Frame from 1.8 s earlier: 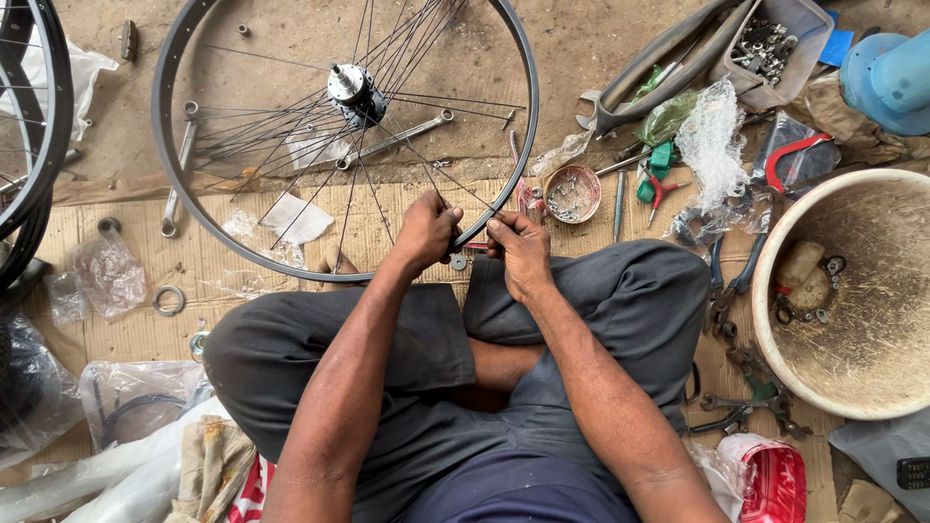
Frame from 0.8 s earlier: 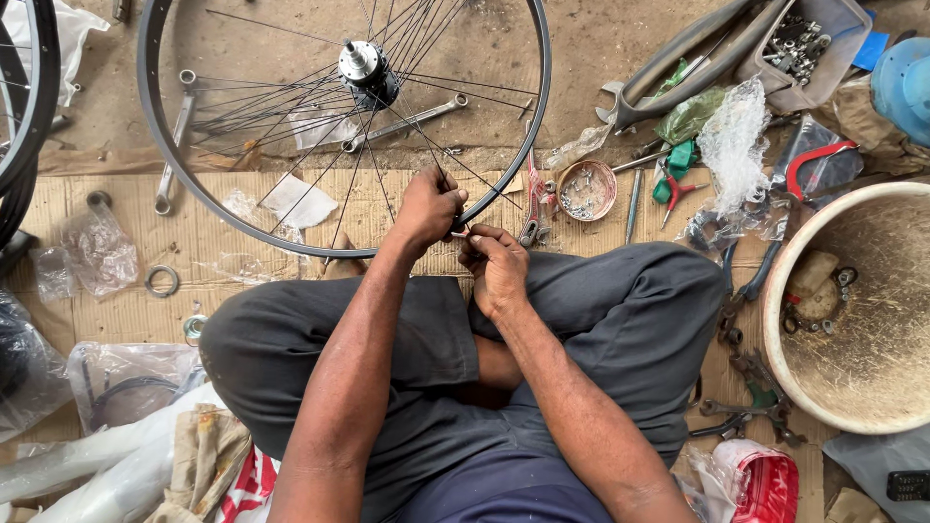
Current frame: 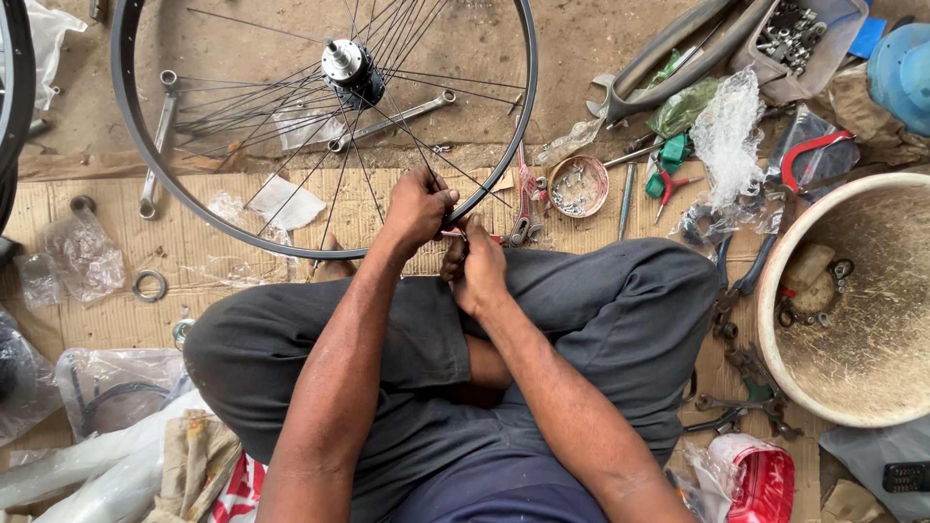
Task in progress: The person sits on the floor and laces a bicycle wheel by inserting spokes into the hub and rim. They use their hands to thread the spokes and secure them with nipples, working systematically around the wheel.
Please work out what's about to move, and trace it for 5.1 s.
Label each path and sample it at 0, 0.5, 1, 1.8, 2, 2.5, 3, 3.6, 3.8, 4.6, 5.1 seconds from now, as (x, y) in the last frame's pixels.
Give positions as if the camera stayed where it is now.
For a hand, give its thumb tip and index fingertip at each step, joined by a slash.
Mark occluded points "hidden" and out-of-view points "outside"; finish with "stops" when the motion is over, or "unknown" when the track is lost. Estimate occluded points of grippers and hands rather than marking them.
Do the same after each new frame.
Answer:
black bicycle wheel with hub and loose spokes: (328, 76) (330, 73) (329, 76) (333, 78) (333, 78) (334, 72) (334, 63) (353, 68) (344, 70) (351, 73) (354, 75)
left hand: (455, 191)/(444, 194) (455, 191)/(443, 195) (457, 192)/(443, 197) (459, 194)/(446, 199) (459, 195)/(445, 199) (458, 194)/(436, 196) (470, 214)/(450, 200) (414, 259)/(397, 245) (447, 226)/(416, 240) (460, 213)/(450, 205) (461, 216)/(449, 203)
right hand: (474, 221)/(457, 222) (473, 224)/(466, 219) (473, 229)/(466, 220) (478, 226)/(468, 222) (477, 228)/(469, 222) (476, 226)/(471, 219) (488, 215)/(479, 218) (558, 188)/(558, 181) (530, 199)/(526, 200) (504, 213)/(503, 212) (498, 217)/(497, 213)

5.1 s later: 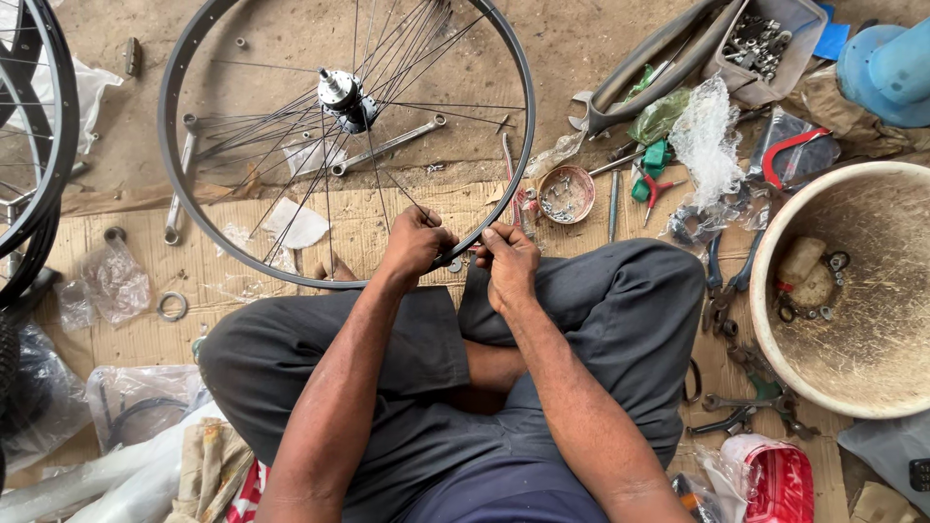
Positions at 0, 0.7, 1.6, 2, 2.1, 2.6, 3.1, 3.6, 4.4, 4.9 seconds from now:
left hand: (450, 232)/(439, 221) (445, 227)/(439, 244) stops
right hand: (486, 231)/(486, 228) (455, 262)/(453, 256) (448, 259)/(448, 252) (454, 257)/(454, 251) (455, 257)/(454, 250) (452, 254)/(453, 249) (460, 253)/(465, 244) stops

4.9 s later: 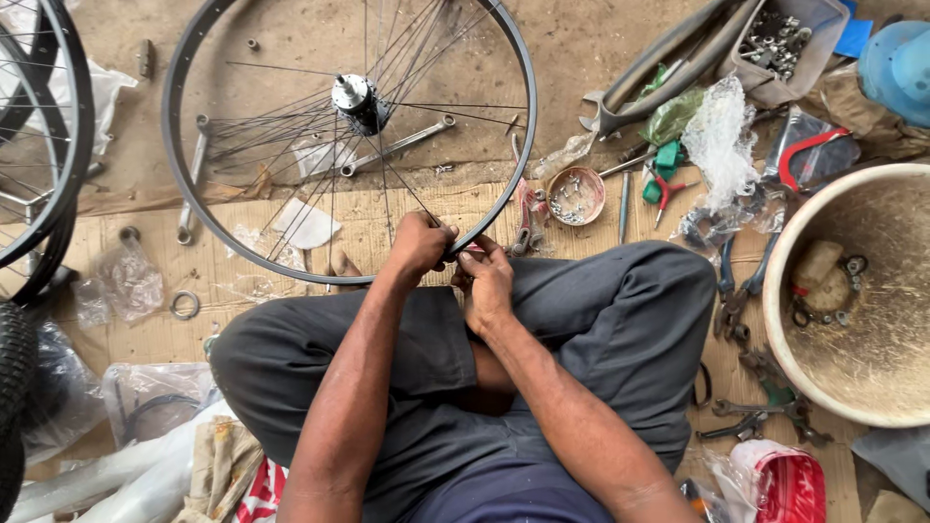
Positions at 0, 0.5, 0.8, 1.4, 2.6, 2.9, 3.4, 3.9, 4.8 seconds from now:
black bicycle wheel with hub and loose spokes: (350, 112) (364, 117) (358, 124) (372, 109) (364, 116) (356, 120) (355, 109) (341, 118) (344, 125)
left hand: (457, 229)/(449, 242) (445, 227)/(444, 227) (419, 248)/(409, 248) (432, 175)/(423, 176) (410, 162)/(414, 156) (408, 159)/(411, 154) (397, 157)/(404, 153) (422, 171)/(419, 156) (453, 232)/(444, 245)
right hand: (471, 249)/(469, 244) (480, 243)/(474, 253) (488, 248)/(487, 245) (457, 107)/(458, 76) (425, 62)/(434, 81) (424, 66)/(433, 54) (399, 74)/(409, 89) (491, 266)/(488, 259) (482, 246)/(478, 240)

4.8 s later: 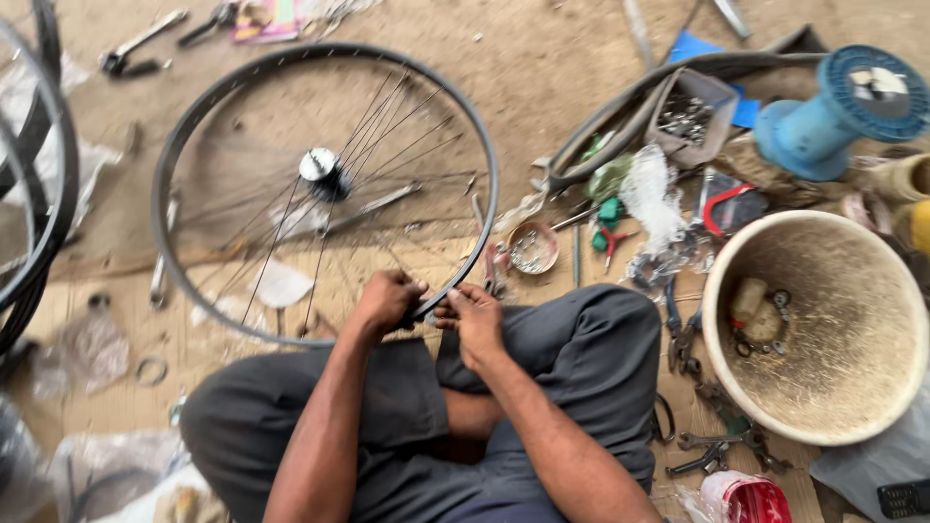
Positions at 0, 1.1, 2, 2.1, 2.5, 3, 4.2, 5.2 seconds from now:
left hand: (425, 280)/(418, 293) (427, 269)/(419, 281) (428, 270)/(419, 280) (429, 271)/(420, 281) (428, 270)/(418, 281) (431, 272)/(421, 282) (404, 329)/(395, 319) (441, 287)/(440, 293)
right hand: (453, 292)/(449, 288) (440, 306)/(437, 300) (446, 298)/(443, 292) (444, 291)/(440, 296) (445, 293)/(442, 291) (447, 289)/(443, 295) (505, 260)/(499, 254) (490, 269)/(490, 262)

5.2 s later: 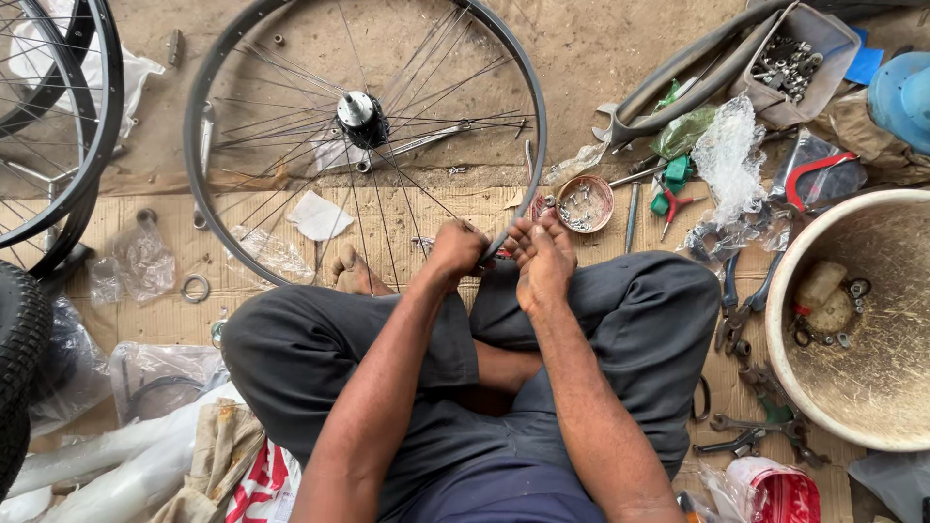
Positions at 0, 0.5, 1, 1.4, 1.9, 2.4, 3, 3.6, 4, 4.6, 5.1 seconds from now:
black bicycle wheel with hub and loose spokes: (365, 128) (385, 102) (371, 111) (370, 103) (369, 109) (364, 106) (367, 108) (365, 109) (367, 110) (373, 106) (376, 103)
left hand: (485, 241)/(484, 248) (460, 229)/(449, 224) (466, 233)/(457, 234) (465, 223)/(456, 231) stops
right hand: (540, 229)/(542, 221) (514, 217)/(510, 215) (522, 220)/(523, 217) (517, 233)/(512, 225) (500, 240)/(499, 239) (477, 246)/(473, 242) (481, 238)/(480, 233) stops

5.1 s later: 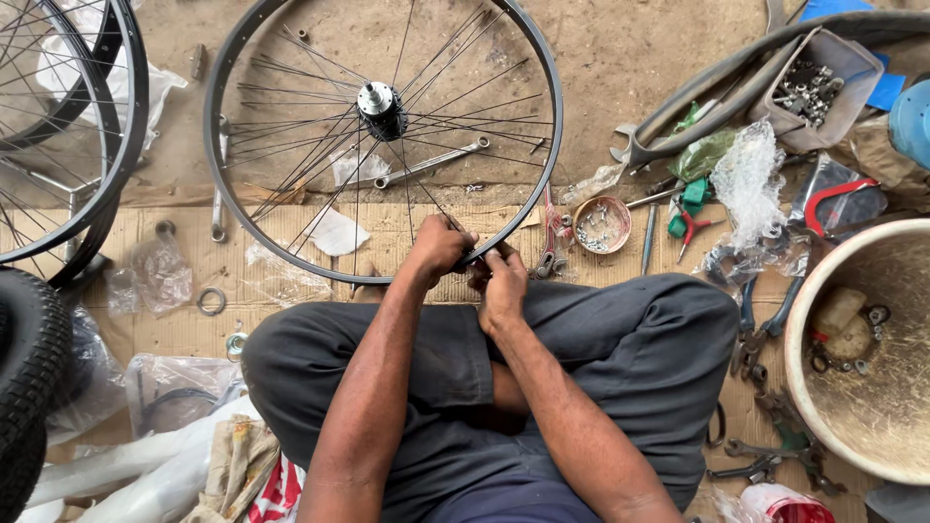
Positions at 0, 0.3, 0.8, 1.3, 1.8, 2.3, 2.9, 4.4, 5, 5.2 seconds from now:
black bicycle wheel with hub and loose spokes: (382, 116) (381, 116) (373, 125) (374, 131) (379, 131) (373, 133) (358, 140) (372, 126) (375, 127) (366, 124)
left hand: (476, 233)/(466, 241) (466, 234)/(462, 230) (416, 221)/(396, 221) (432, 174)/(434, 179) (419, 180)/(416, 174) (432, 174)/(423, 173) (469, 244)/(469, 249) (482, 223)/(479, 238) (476, 219)/(468, 231) (473, 222)/(468, 233)
right hand: (489, 254)/(488, 244) (494, 250)/(487, 249) (491, 162)/(495, 145) (469, 193)/(476, 191) (429, 115)/(417, 116) (492, 102)/(495, 117) (551, 276)/(543, 265) (503, 262)/(502, 253) (482, 244)/(478, 240) (467, 255)/(475, 242)

